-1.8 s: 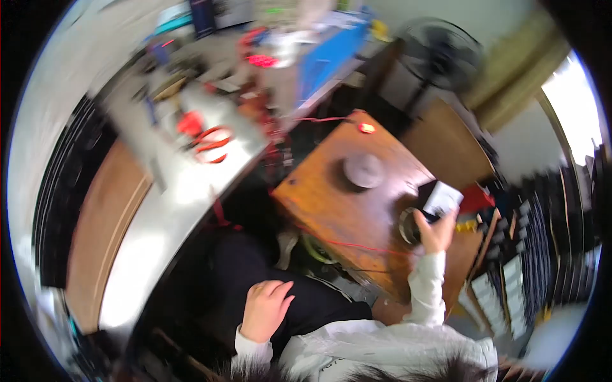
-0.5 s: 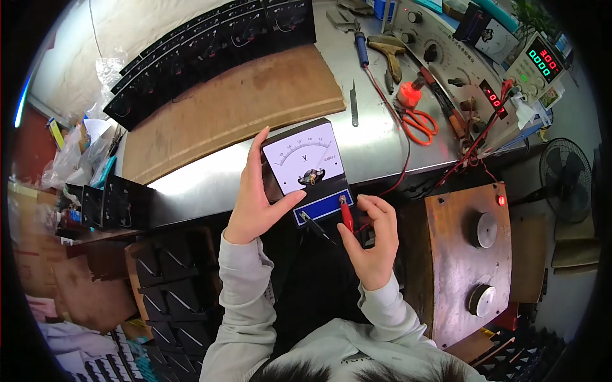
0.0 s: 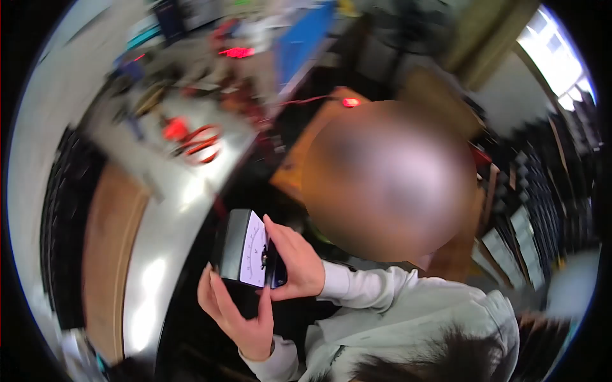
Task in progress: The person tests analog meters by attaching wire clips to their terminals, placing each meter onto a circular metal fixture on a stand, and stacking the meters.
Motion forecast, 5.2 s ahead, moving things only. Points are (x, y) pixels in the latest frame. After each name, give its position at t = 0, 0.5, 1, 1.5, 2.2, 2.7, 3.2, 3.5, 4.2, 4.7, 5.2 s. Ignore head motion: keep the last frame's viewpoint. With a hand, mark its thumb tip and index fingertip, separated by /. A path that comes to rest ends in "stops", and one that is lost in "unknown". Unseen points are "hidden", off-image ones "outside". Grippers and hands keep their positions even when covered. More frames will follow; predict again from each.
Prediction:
black analog voltmeter with white dial: (251, 250) (431, 166) (430, 165) (430, 164) (433, 164) (369, 158) (165, 272) (162, 272) (241, 225) (363, 114) (218, 237)
left hand: (263, 288)/(212, 271) (281, 273)/(270, 246) (300, 279)/(293, 251) (304, 279)/(299, 253) (297, 286)/(286, 258) (261, 299)/(232, 281) (181, 290)/(126, 270) (178, 292)/(123, 268) (254, 271)/(195, 262) (240, 286)/(216, 269) (225, 295)/(171, 296)
right hand: (265, 289)/(269, 216) (412, 180)/(450, 168) (411, 179)/(452, 170) (410, 179)/(451, 168) (412, 181)/(446, 168) (352, 190)/(394, 157) (204, 275)/(190, 235) (216, 276)/(212, 260) (259, 262)/(261, 186) (346, 136)/(384, 111) (230, 270)/(220, 203)

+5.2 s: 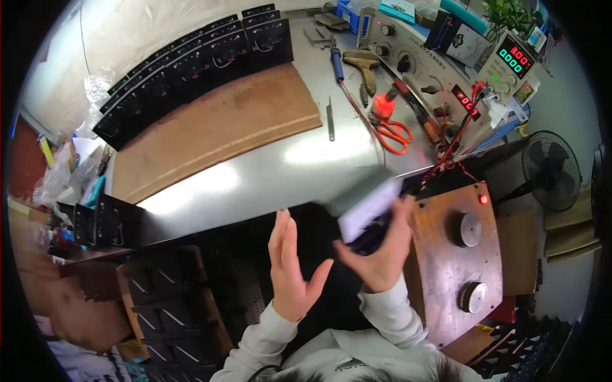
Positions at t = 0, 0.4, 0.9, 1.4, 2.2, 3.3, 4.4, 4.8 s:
black analog voltmeter with white dial: (368, 212) (294, 183) (312, 176) (312, 179) (349, 208) (474, 215) (306, 184) (302, 184)
red alligator clip with wire: hidden (349, 211) (347, 218) (349, 223) hidden hidden (338, 227) (344, 222)
left hand: (327, 257)/(292, 219) (298, 210)/(249, 151) (298, 200)/(262, 130) (299, 201)/(264, 135) (318, 227)/(273, 176) (323, 270)/(322, 247) (296, 211)/(258, 142) (294, 207)/(254, 143)
right hand: (344, 242)/(401, 193) (332, 212)/(355, 172) (340, 222)/(349, 214) (343, 229)/(354, 221) (318, 250)/(365, 193) (447, 228)/(487, 224) (332, 239)/(344, 223) (338, 228)/(348, 222)

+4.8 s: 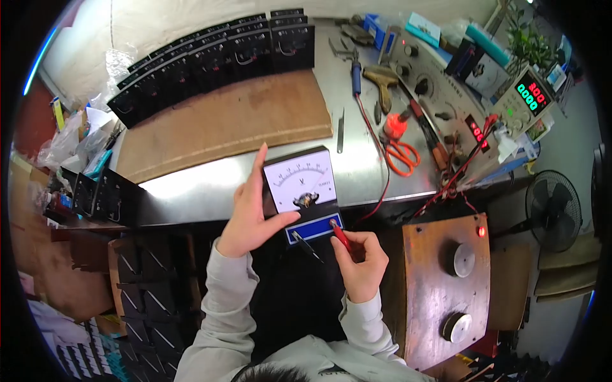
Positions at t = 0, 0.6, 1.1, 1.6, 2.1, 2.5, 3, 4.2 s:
black analog voltmeter with white dial: (303, 193) (166, 272) (114, 318) hidden hidden hidden (118, 325) (118, 325)
black analog voltmeter with white dial: (250, 56) (250, 56) (250, 56) (250, 56) (255, 54) (252, 87) (265, 137) (285, 195)
black analog voltmeter with white dial: (293, 49) (293, 49) (293, 49) (293, 49) (293, 49) (305, 78) (321, 125) (321, 125)
red alligator clip with wire: (339, 235) (290, 295) (343, 264) (345, 268) (346, 279) (352, 276) (347, 283) (325, 243)
black alligator clip with wire: (306, 245) (253, 302) (317, 269) (335, 263) (342, 272) (347, 270) (336, 277) (285, 248)
left hand: (293, 213)/(263, 144) (179, 289)/(138, 276) (116, 322)/(98, 321) (107, 286)/(101, 275) (277, 31)/(270, 10) (285, 113)/(285, 102) (257, 160)/(223, 98) (269, 217)/(245, 153)
right hand: (333, 240)/(343, 236) (279, 295)/(279, 289) (329, 262)/(332, 257) (335, 268)/(342, 262) (336, 279)/(343, 270) (342, 276)/(350, 269) (332, 284)/(344, 277) (320, 245)/(332, 244)

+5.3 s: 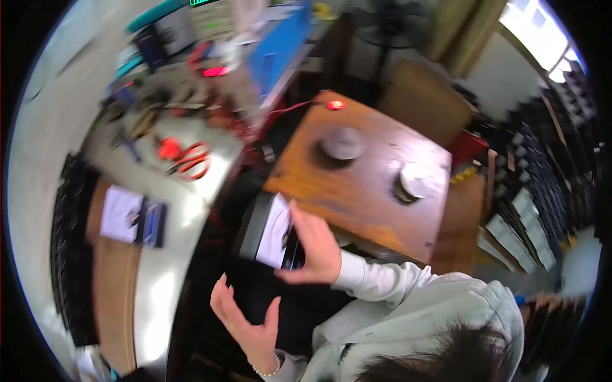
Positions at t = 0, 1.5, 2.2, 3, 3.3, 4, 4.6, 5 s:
black analog voltmeter with white dial: (272, 232) (343, 169) (173, 285) (180, 311) outside outside hidden hidden
red alligator clip with wire: hidden hidden (206, 283) (235, 304) (263, 304) (272, 291) (266, 296) (270, 307)
black alligator clip with wire: (204, 312) (204, 312) (204, 312) (226, 316) (256, 312) (264, 301) (259, 301) (263, 311)
left hand: (273, 298)/(222, 277) (260, 299)/(235, 284) (177, 307)/(127, 298) (192, 331)/(158, 344) unknown
right hand: (282, 271)/(293, 204) (326, 207)/(363, 156) (215, 291)/(200, 270) (235, 315)/(230, 311) (261, 313)/(255, 307) (269, 300)/(264, 293) (264, 307)/(264, 295) (267, 314)/(265, 307)

